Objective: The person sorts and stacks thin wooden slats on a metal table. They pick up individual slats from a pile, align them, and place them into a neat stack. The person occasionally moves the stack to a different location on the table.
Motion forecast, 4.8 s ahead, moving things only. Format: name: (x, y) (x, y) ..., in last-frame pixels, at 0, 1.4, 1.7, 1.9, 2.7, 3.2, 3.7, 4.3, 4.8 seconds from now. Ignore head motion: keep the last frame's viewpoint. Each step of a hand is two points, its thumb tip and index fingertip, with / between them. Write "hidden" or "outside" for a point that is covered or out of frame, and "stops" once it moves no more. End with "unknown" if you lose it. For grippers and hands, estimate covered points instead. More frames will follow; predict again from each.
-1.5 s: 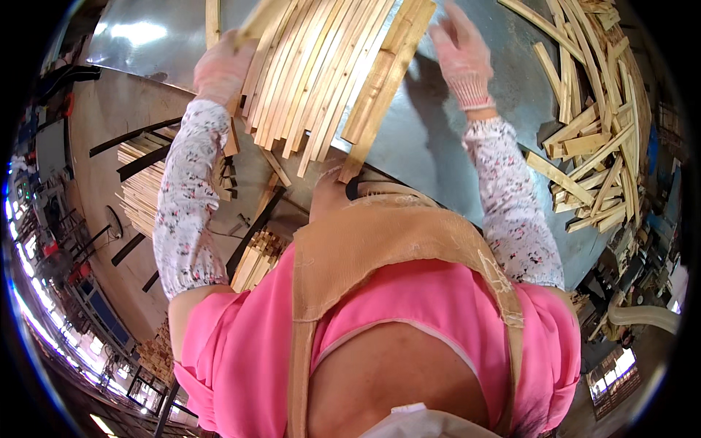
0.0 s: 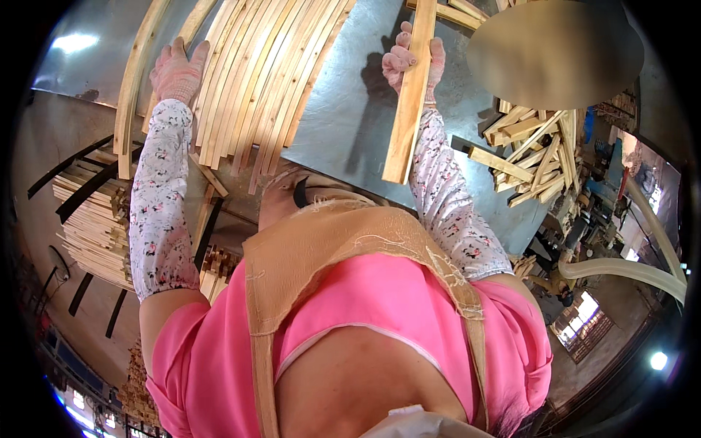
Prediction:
small bundle of wooden slats: (134, 77) (156, 16) (140, 43) (140, 43) (140, 43) (140, 43) (140, 43) (140, 43) (143, 26)
wooden slat: (188, 33) (161, 15) hidden hidden hidden hidden hidden hidden hidden
wooden slat: (413, 88) outside (499, 1) outside hidden hidden hidden hidden hidden
wooden slat: hidden outside outside outside outside outside outside (237, 28) (155, 20)
wooden slat: hidden hidden hidden hidden (520, 5) (592, 56) (504, 103) stops
left hand: (207, 44)/(177, 36) (128, 79)/(115, 63) (226, 33)/(212, 8) (313, 8)/outside outside (408, 2)/(413, 14) (314, 36)/(341, 54) (255, 44)/(247, 23) (124, 68)/(123, 66)
right hand: (441, 41)/(409, 30) outside (500, 1)/(503, 1) (562, 27)/(565, 34) (528, 25)/(532, 15) (625, 55)/(616, 41) (328, 59)/(342, 56) (354, 29)/(348, 4) (498, 119)/(511, 105)

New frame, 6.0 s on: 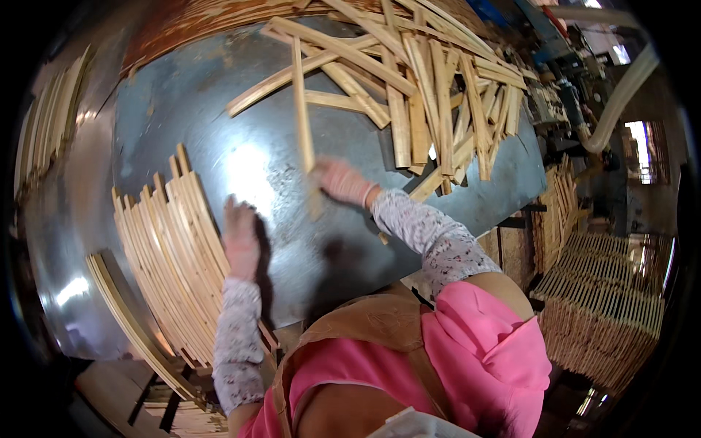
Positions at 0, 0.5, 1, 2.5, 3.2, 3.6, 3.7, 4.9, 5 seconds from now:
wooden slat: (303, 120) (243, 227) (236, 233) hidden hidden hidden hidden hidden hidden
handful of wooden slats: hidden (450, 105) (375, 87) (307, 127) (270, 178) (307, 166) (305, 172) (256, 250) (256, 250)
left hand: (241, 218)/(233, 203) (257, 298)/(233, 289) (378, 190)/(369, 183) (339, 161)/(315, 155) (274, 218)/(294, 195) (298, 192)/(312, 183) (305, 204)/(319, 193) (263, 300)/(244, 292) (265, 301)/(250, 294)
right hand: (313, 183)/(309, 173) (434, 165)/(448, 148) (389, 137)/(384, 121) (334, 183)/(338, 172) (346, 87)/(349, 64) (331, 174)/(327, 168) (336, 172)/(328, 169) (192, 160)/(185, 139) (224, 156)/(220, 137)

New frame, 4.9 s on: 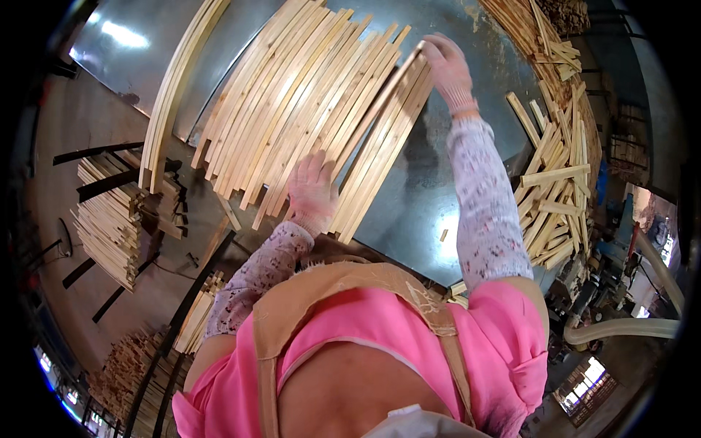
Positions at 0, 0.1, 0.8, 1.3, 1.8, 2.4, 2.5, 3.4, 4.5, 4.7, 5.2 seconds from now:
wide row of wooden slats: (294, 104) (294, 104) (321, 116) (321, 128) (321, 128) (321, 128) (321, 128) (307, 138) (311, 129) (303, 128) (295, 108)
wooden slat: (376, 109) (377, 100) (242, 92) (393, 203) (472, 332) hidden hidden hidden hidden hidden hidden
knotty wooden slat: hidden hidden hidden hidden hidden hidden hidden hidden (371, 139) (375, 133) (382, 121)
left hand: (333, 183)/(330, 160) (335, 185)/(326, 168) (234, 101)/(243, 98) (358, 222)/(362, 204) (428, 239)/(419, 221) (338, 260)/(327, 251) (324, 225)/(313, 217) (296, 212)/(296, 208) (355, 207)/(345, 187) (363, 204)/(350, 181) (348, 208)/(327, 184)
right hand: (426, 47)/(432, 31) (442, 73)/(446, 60) (379, 132)/(390, 123) (443, 188)/(446, 161) (451, 330)/(446, 333) (440, 292)/(437, 291) (412, 305)/(413, 301) (371, 158)/(396, 131) (404, 150)/(419, 132) (402, 148)/(420, 129) (404, 140)/(406, 135)

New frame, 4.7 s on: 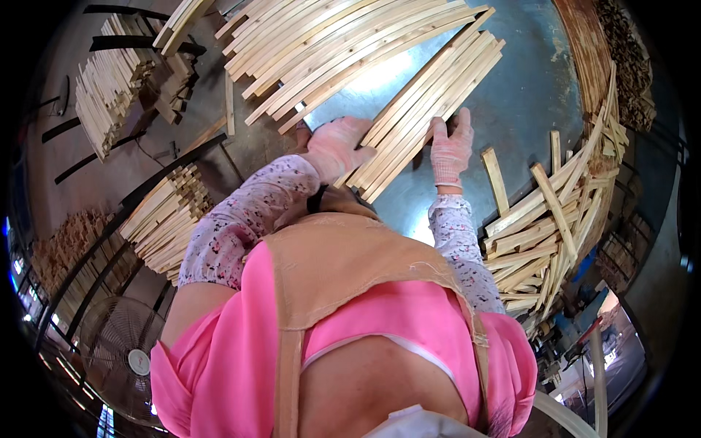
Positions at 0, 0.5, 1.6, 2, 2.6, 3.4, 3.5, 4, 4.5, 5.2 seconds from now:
wide row of wooden slats: (345, 55) (346, 34) (346, 34) (346, 34) (361, 55) (361, 59) (369, 60) (367, 71) (379, 59) outside
small bundle of wooden slats: (184, 22) (184, 22) outside outside outside stops
knotty wooden slat: (414, 93) (429, 83) (379, 100) (379, 100) (384, 86) (399, 110) (408, 109) hidden hidden hidden
wooden slat: hidden hidden (527, 123) (530, 140) hidden hidden hidden hidden hidden hidden
left hand: (371, 152)/(368, 124) (355, 147)/(345, 114) outside outside (286, 12)/outside (302, 26)/(289, 10) (304, 26)/(291, 10) outside outside outside
right hand: (435, 119)/(460, 112) (441, 112)/(443, 110) (489, 110)/(499, 113) (497, 131)/(498, 132) (389, 133)/(394, 142) (468, 39)/(483, 46) (477, 31)/(494, 39) (454, 92)/(480, 98) (450, 97)/(466, 99) (561, 137)/(560, 111)

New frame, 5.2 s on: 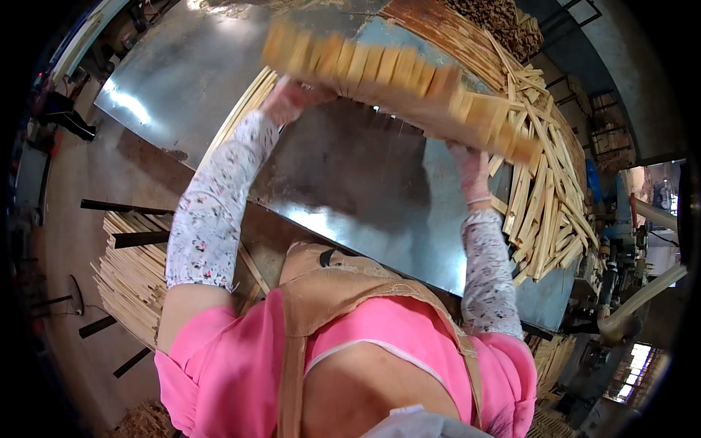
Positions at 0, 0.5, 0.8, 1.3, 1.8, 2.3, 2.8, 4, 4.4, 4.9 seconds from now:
wide row of wooden slats: (394, 93) (348, 174) (342, 175) (347, 174) (347, 174) (347, 174) (347, 174) (347, 174) (354, 175) (333, 181)
small bundle of wooden slats: (241, 109) (241, 109) (241, 109) (241, 109) (226, 139) (221, 139) (221, 139) (231, 134) stops
wooden slat: hidden hidden hidden hidden hidden (275, 155) (285, 161) (263, 129) hidden hidden
knotty wooden slat: hidden (289, 162) (283, 165) (285, 148) (285, 172) (292, 150) (295, 147) (295, 147) (306, 148) hidden
left hand: (319, 81)/(322, 58) (271, 171)/(280, 149) (279, 169)/(278, 157) (273, 174)/(267, 167) (240, 171)/(233, 158) (262, 225)/(247, 224) (271, 181)/(256, 158) (242, 181)/(230, 173) (294, 192)/(274, 182) (361, 228)/(347, 201)
right hand: (489, 140)/(479, 123) (406, 221)/(413, 196) (409, 219)/(414, 204) (345, 133)/(346, 119) (339, 108)/(340, 95) (298, 135)/(304, 122) (311, 158)/(305, 154) (409, 113)/(416, 104) (403, 202)/(411, 187) (399, 107)/(402, 97)

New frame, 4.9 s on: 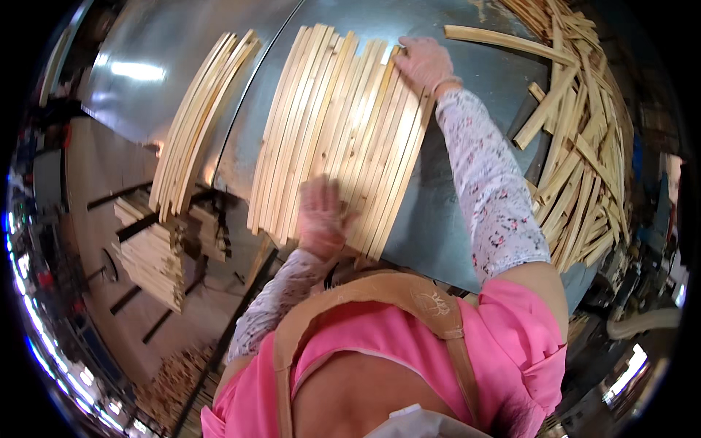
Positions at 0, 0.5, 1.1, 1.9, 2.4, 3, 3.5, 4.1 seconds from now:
small bundle of wooden slats: (197, 118) (197, 118) (197, 118) (194, 134) (221, 127) (122, 220) (157, 247) (166, 231)
wooden slat: (370, 137) (394, 131) (258, 106) hidden hidden hidden hidden hidden
left hand: (349, 208)/(329, 178) (374, 211)/(353, 189) (243, 168)/(231, 165) (201, 146)/(172, 126) (189, 135)/(190, 122) (122, 251)/(118, 245) (153, 260)/(151, 265) (156, 243)/(158, 255)
right hand: (400, 55)/(406, 40) (430, 45)/(426, 35) (426, 173)/(429, 157) (329, 133)/(354, 113) (218, 127)/(231, 130) (119, 235)/(109, 215) (152, 253)/(146, 239) (189, 253)/(188, 244)

